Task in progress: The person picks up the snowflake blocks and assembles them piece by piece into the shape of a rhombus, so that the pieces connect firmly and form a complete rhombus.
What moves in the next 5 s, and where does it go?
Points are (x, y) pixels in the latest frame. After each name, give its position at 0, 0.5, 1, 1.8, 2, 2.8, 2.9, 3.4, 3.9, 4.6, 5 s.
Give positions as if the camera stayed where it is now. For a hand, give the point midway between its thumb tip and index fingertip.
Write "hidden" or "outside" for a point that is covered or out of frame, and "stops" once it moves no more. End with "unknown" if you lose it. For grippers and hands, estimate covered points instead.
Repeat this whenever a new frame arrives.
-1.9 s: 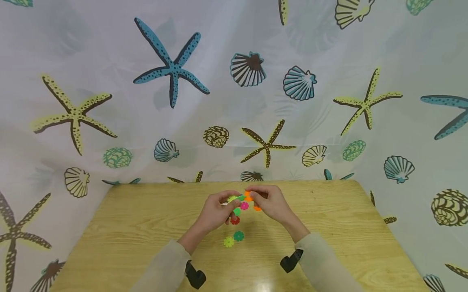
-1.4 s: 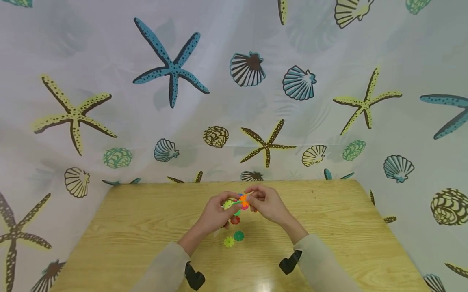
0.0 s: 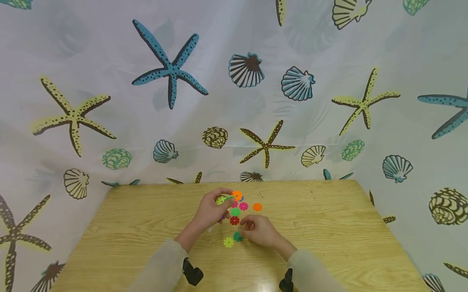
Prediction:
dark green snowflake block: (238, 236) (238, 236) (238, 236) (240, 235) (243, 225) (249, 202) stops
right hand: (228, 220) (227, 224) (226, 225) (229, 222) (231, 214) (238, 196) stops

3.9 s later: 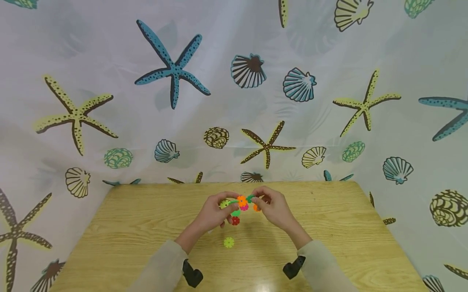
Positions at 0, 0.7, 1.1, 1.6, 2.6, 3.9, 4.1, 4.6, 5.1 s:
orange snowflake block: (242, 200) (244, 201) (242, 203) (234, 199) (232, 197) stops
dark green snowflake block: (249, 199) (250, 198) (248, 200) (243, 198) (240, 194) stops
neon yellow snowflake block: (229, 243) (229, 243) (229, 243) (229, 243) (229, 243) (229, 242) (229, 242) (230, 242) (241, 222)
right hand: (238, 193) (237, 193) (237, 194) (234, 196) (220, 227) (217, 233) (218, 233) (218, 234) (229, 211)

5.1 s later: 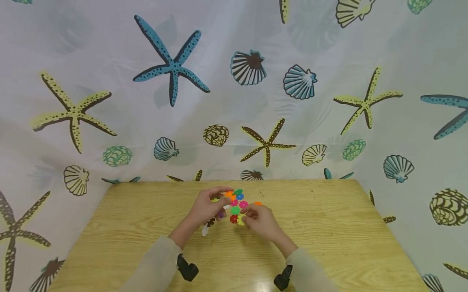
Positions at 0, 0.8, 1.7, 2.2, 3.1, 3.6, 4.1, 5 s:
chain of snowflake blocks: (216, 201) (218, 203) (220, 203) (222, 204) (227, 206) (229, 213) (228, 218) (224, 220)
orange snowflake block: (230, 195) (230, 196) (233, 197) (233, 197) (232, 202) (232, 206) (233, 211) (228, 212)
dark green snowflake block: (238, 192) (240, 195) (242, 196) (242, 197) (240, 201) (239, 202) (239, 205) (231, 204)
neon yellow snowflake block: (241, 220) (249, 197) (249, 194) (249, 194) (246, 198) (244, 199) (243, 198) (234, 197)
left hand: (221, 190) (223, 191) (225, 192) (226, 192) (229, 196) (231, 194) (229, 191) (223, 187)
right hand: (229, 209) (237, 188) (237, 185) (236, 186) (234, 189) (233, 190) (232, 189) (243, 194)

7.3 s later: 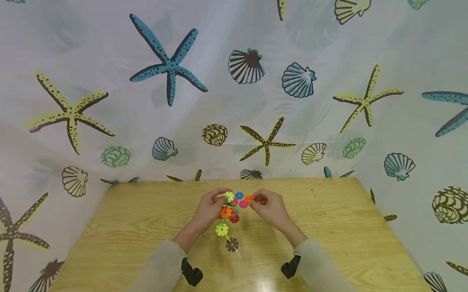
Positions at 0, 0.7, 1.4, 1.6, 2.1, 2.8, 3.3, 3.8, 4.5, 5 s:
chain of snowflake blocks: (224, 221) (230, 222) (234, 222) (237, 221) (236, 223) (225, 222) (225, 223) (226, 223) (232, 220) (230, 219)
orange snowflake block: (226, 213) (230, 213) (234, 213) (236, 212) (236, 214) (227, 214) (226, 213) (226, 214) (231, 212) (231, 210)
orange snowflake block: (249, 199) (242, 202) (242, 202) (241, 200) (242, 202) (235, 203) stops

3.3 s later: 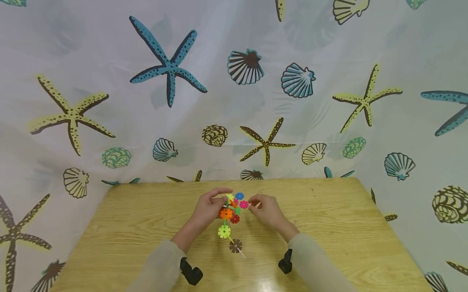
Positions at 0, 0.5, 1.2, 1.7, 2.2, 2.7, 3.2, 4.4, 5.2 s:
chain of snowflake blocks: (225, 223) (226, 223) (232, 220) (230, 219) (227, 219) (223, 217) (218, 216) (222, 218) (224, 219)
right hand: (235, 198) (235, 198) (232, 197) (230, 199) (235, 200) (232, 195) (230, 194) (225, 198) (225, 196)

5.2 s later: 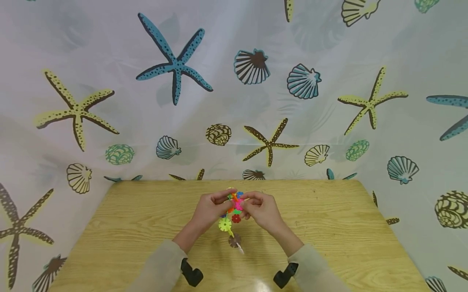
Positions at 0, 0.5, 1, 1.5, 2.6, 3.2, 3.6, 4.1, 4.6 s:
chain of snowflake blocks: (226, 218) (225, 218) (226, 221) (223, 220) (218, 217) stops
orange snowflake block: (230, 211) (229, 211) (227, 213) (223, 212) (218, 209) stops
neon yellow snowflake block: (232, 193) (231, 194) (229, 194) (223, 192) (215, 190) stops
orange snowflake block: (235, 200) (235, 200) (234, 200) (229, 199) (223, 196) stops
bright pink snowflake block: (238, 204) (238, 205) (237, 205) (235, 204) (229, 200) stops
red snowflake block: (236, 219) (236, 219) (236, 219) (236, 219) (236, 218) (236, 218) (235, 218) (238, 217) (241, 205)
left hand: (223, 190) (223, 189) (222, 189) (219, 188) (213, 186) stops
right hand: (228, 195) (228, 195) (227, 196) (230, 194) (226, 211) (224, 211) (223, 211) (228, 208) (227, 201)

